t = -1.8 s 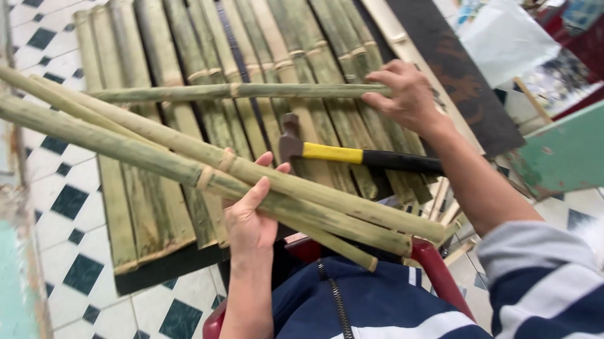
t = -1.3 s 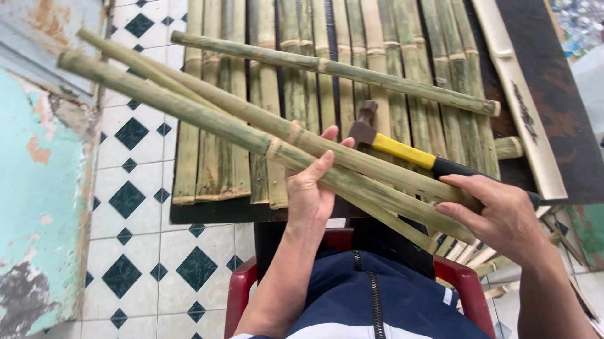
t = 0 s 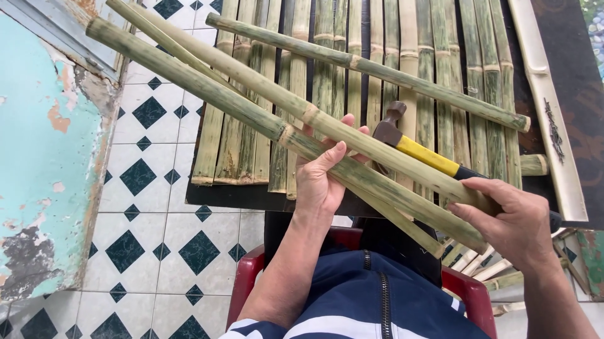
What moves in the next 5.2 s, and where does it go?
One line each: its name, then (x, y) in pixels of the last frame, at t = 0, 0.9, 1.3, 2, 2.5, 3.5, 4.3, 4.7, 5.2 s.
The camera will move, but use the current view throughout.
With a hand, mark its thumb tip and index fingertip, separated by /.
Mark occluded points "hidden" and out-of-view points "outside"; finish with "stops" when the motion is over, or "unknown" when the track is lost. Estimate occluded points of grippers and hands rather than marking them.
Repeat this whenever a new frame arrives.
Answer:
split bamboo strip with dark green skin: (359, 63) (358, 62) (373, 56) (369, 48) stops
split bamboo strip with pale green skin: (311, 116) (294, 127) (295, 127) (309, 130) (312, 132) (331, 141) (301, 135) (309, 136) (340, 145)
wide split bamboo strip: (286, 135) (273, 141) (273, 138) (286, 140) (286, 144) (278, 147) (239, 146) (254, 146) (275, 147)
narrow bamboo strip: (278, 121) (263, 128) (263, 128) (278, 130) (280, 130) (271, 134) (237, 136) (250, 143) (266, 139)
left hand: (344, 144)/(318, 114) (329, 146)/(302, 114) (329, 146)/(303, 115) (342, 149)/(314, 118) (344, 153)/(309, 113) (337, 153)/(306, 118) (294, 148)/(263, 122) (318, 149)/(276, 121) (335, 155)/(296, 118)
right hand: (453, 210)/(466, 182) (458, 111)/(470, 88) (485, 70)/(484, 84) (451, 85)/(453, 68) (440, 206)/(446, 177) (470, 224)/(478, 201) (523, 188)/(499, 170) (509, 190)/(508, 161) (464, 220)/(470, 178)

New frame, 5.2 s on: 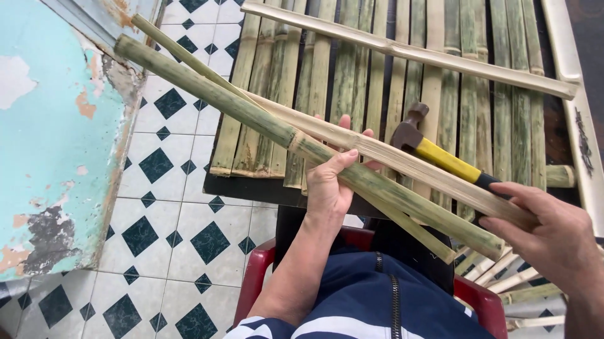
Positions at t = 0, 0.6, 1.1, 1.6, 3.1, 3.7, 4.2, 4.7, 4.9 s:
split bamboo strip with pale green skin: (361, 143) (381, 140) (370, 152) (331, 147) (400, 66) (388, 55) (386, 53) (385, 54) (387, 47)
wide split bamboo strip: (296, 142) (277, 141) (275, 140) (239, 140) (289, 128) (298, 126) (306, 123) stops
narrow bamboo strip: (288, 134) (279, 141) (270, 137) (241, 138) (293, 131) (307, 140) (312, 134) (316, 138) (314, 133)
left hand: (356, 152)/(318, 114) (333, 146)/(303, 112) (329, 145)/(302, 114) (297, 137)/(270, 113) (315, 127)/(318, 109) (305, 128)/(325, 113) (329, 128)/(329, 104) (336, 131)/(332, 105) (335, 130)/(330, 102)
right hand: (485, 226)/(494, 184) (511, 238)/(526, 205) (505, 244)/(511, 216) (500, 246)/(483, 252) (527, 153)/(538, 147) (510, 116)/(524, 111) (503, 106)/(516, 100) (491, 92)/(488, 77) (495, 79)/(489, 64)

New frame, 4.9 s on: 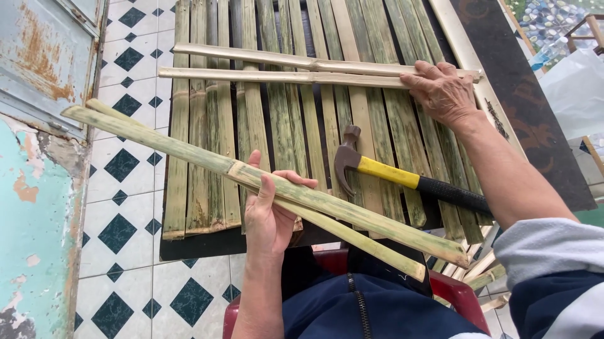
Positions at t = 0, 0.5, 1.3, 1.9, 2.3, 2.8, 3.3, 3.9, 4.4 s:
wide split bamboo strip: (241, 172) (230, 171) (282, 167) (265, 165) (265, 164) (267, 170) (264, 170) (264, 169) (269, 163)
narrow bamboo strip: (247, 182) (232, 179) (262, 184) (212, 178) (215, 177) (207, 177) stops
left hand: (265, 176)/(259, 147) (268, 176)/(246, 145) (302, 189)/(280, 149) (290, 177)/(269, 157) (292, 181)/(270, 157) (284, 190)/(248, 147) (279, 183)/(262, 157) (268, 185)/(255, 148) (276, 173)/(272, 174)
right hand: (410, 88)/(402, 76) (405, 186)/(383, 164) (460, 260)/(455, 232) (448, 226)/(450, 209) (441, 225)/(459, 201) (448, 239)/(458, 218) (455, 250)/(446, 257) (439, 256)/(438, 242) (444, 232)/(450, 226)

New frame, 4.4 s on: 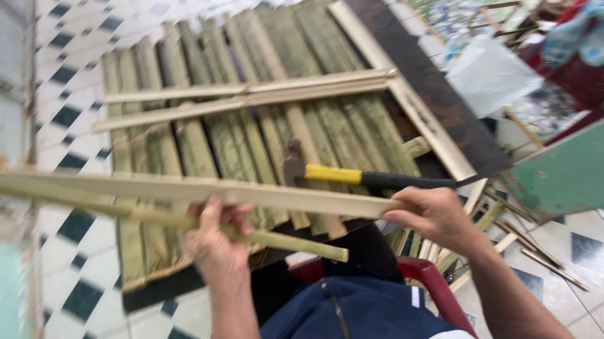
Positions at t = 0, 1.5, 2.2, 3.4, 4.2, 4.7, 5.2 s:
wide split bamboo strip: (212, 191) (245, 114) (238, 119) stops
narrow bamboo strip: (146, 215) (183, 204) (180, 200) (202, 207) (234, 144) (248, 133) (257, 134)
left hand: (219, 199)/(215, 200) (188, 201)/(201, 180) (214, 190)/(217, 168) (195, 210)/(193, 194) (212, 204)/(210, 188) (276, 221)/(269, 209) (276, 213)/(271, 214)
right hand: (386, 217)/(390, 210) (355, 109)/(364, 89) (355, 225)/(345, 211) (350, 255)/(354, 247) (381, 197)/(378, 186) (370, 151)/(375, 150) (368, 104)/(369, 103)

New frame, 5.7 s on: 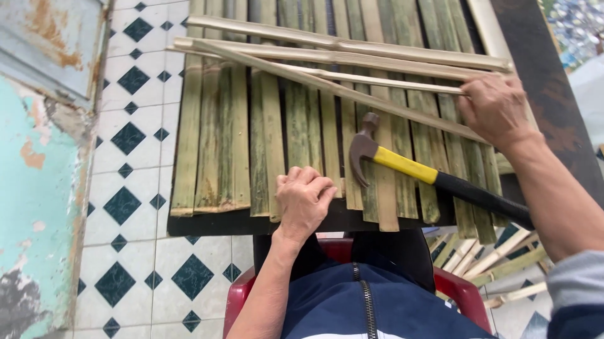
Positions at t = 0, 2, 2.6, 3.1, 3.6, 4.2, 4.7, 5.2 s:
split bamboo strip with pale green skin: (332, 57) (332, 57) (332, 57) (332, 57) (332, 57) (336, 54) (341, 54) (339, 68)
wide split bamboo strip: (323, 73) (424, 130) (428, 120) (443, 127) (393, 115) (336, 153) (343, 163) (343, 165)
left hand: (334, 185)/(330, 189) (216, 164)/(219, 164) (213, 194)/(209, 195) (233, 191)/(224, 201) (231, 173)/(216, 150) (247, 160)/(254, 156) (255, 159)/(262, 157) (256, 159)/(264, 159)

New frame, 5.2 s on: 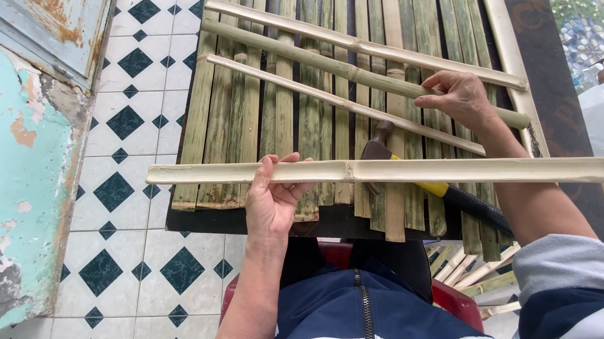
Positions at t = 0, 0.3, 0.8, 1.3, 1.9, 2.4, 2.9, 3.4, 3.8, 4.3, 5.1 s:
split bamboo strip with pale green skin: (354, 73) (353, 79) (353, 79) (353, 79) (352, 83) (367, 46) (361, 47) stops
wide split bamboo strip: (351, 171) (349, 171) (347, 168) (343, 166) (347, 166) (341, 166) (345, 167) (338, 166) (338, 167) (341, 167) (345, 171)
narrow bamboo strip: (351, 106) (351, 106) (351, 106) (351, 106) (351, 106) (351, 106) (357, 108) (357, 87) (365, 75) (364, 56) (361, 57)
left hand: (267, 160)/(275, 160) (268, 160)/(274, 159) (266, 159)/(271, 157) (263, 158)/(269, 158) (263, 160)/(271, 159) (259, 161)/(266, 160) (259, 160)/(268, 160) (254, 161)/(262, 160) (255, 159)/(263, 158) (257, 159)/(264, 157) (263, 159)/(267, 156)
right hand: (417, 104)/(423, 86) (431, 76)/(436, 60) (429, 65)/(431, 67) (432, 54)/(438, 48) (387, 108)/(391, 97) (406, 61)/(410, 59) (372, 122)/(378, 108) (371, 92)/(367, 88) (376, 81)/(374, 74) (393, 78)/(396, 63) (457, 85)/(462, 74)

